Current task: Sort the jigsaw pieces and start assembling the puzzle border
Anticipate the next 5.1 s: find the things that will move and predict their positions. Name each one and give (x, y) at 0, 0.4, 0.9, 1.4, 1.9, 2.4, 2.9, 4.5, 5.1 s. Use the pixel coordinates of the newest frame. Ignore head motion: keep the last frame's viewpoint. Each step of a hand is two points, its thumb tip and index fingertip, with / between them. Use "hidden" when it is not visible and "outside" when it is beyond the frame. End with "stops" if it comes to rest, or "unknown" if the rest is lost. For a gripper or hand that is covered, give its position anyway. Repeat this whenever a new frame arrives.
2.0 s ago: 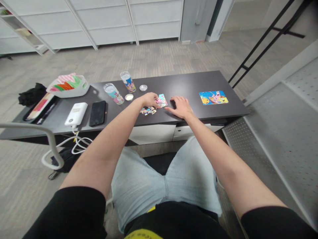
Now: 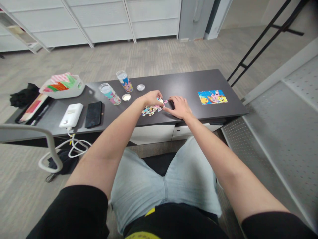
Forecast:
colorful jigsaw puzzle pieces: (153, 108) (152, 108) (151, 108) (156, 104) (158, 102) (159, 102) (160, 101) (157, 106) (157, 106)
left hand: (162, 107)/(161, 100) (156, 98)/(160, 98) (154, 98)/(155, 97) (158, 108)/(155, 101) (157, 102)/(156, 101) (155, 102)/(156, 100) (159, 103)/(157, 104) unknown

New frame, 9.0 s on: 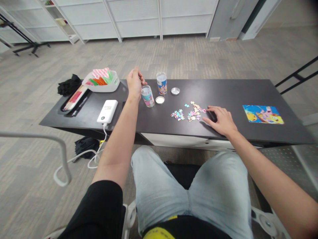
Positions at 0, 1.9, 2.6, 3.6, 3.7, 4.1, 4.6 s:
colorful jigsaw puzzle pieces: (190, 113) (190, 113) (184, 112) (184, 113) (187, 112) (185, 112) (188, 112)
clear puzzle tube with pink and teal label: (148, 96) (150, 100) (155, 112) (159, 107) stops
left hand: (135, 56)/(139, 75) (160, 106)/(152, 102) (164, 116)/(157, 115) (165, 112)/(157, 105) stops
right hand: (203, 119)/(204, 113) (199, 122)/(203, 109) (188, 111)/(186, 109) (190, 120)/(195, 106) (190, 118)/(196, 106) (194, 114)/(195, 113) (189, 106)/(194, 110)

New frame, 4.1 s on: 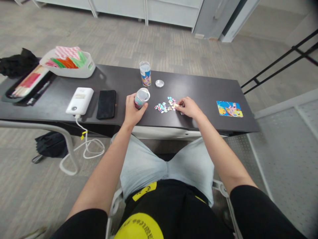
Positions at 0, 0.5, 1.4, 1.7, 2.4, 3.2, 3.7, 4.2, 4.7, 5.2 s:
colorful jigsaw puzzle pieces: (168, 106) (170, 106) (169, 108) (169, 108) (161, 107) (170, 108) (170, 106) (172, 105) (174, 107) (171, 106)
left hand: (147, 105)/(139, 96) (146, 106)/(140, 96) (147, 106)/(142, 96) (148, 106)/(142, 97) (147, 105)/(140, 100) (147, 105)/(139, 100) (148, 113)/(140, 104) (178, 117)/(164, 98) (177, 110)/(172, 104) (175, 110)/(166, 102)
right hand: (176, 108)/(177, 107) (172, 101)/(176, 104) (148, 93)/(143, 96) (148, 95)/(140, 94) (159, 111)/(157, 105) (167, 109)/(167, 104) (169, 117)/(178, 101) (185, 106)/(185, 96) (185, 104)/(185, 97) (185, 102)/(184, 98)

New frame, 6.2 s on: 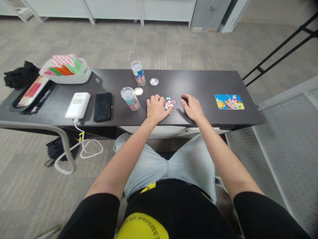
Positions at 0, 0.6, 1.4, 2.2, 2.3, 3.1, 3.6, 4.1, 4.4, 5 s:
colorful jigsaw puzzle pieces: (169, 104) (167, 107) (169, 106) (169, 106) (169, 107) (170, 107) (169, 107) (164, 109) stops
left hand: (171, 107)/(165, 106) (163, 113)/(160, 106) (165, 110)/(161, 106) (164, 110)/(162, 109) (164, 110)/(162, 109) (164, 111)/(161, 111) (165, 102)/(161, 102) (109, 50)/(111, 72) (118, 57)/(116, 74) (114, 60)/(117, 81)

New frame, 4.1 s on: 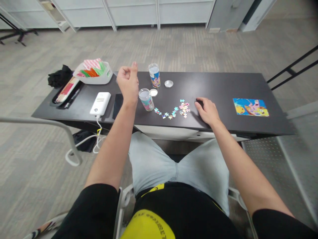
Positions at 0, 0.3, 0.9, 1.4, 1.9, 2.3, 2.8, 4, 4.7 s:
colorful jigsaw puzzle pieces: (177, 110) (177, 110) (177, 110) (177, 110) (178, 110) (181, 106) (184, 107) (178, 109) (176, 109)
left hand: (132, 54)/(131, 73) (139, 59)/(135, 75) (136, 62)/(136, 82) (138, 78)/(139, 85) (171, 121)/(164, 110) (184, 117)/(178, 99) (188, 110)/(187, 106) (173, 114)/(172, 106) (170, 115)/(171, 107)
right hand: (194, 103)/(194, 101) (195, 103)/(194, 101) (195, 103)/(194, 101) (195, 103)/(194, 101) (184, 115)/(186, 104) (184, 109)/(183, 104) (191, 101)/(189, 101) (183, 113)/(184, 109) (183, 110)/(180, 107)

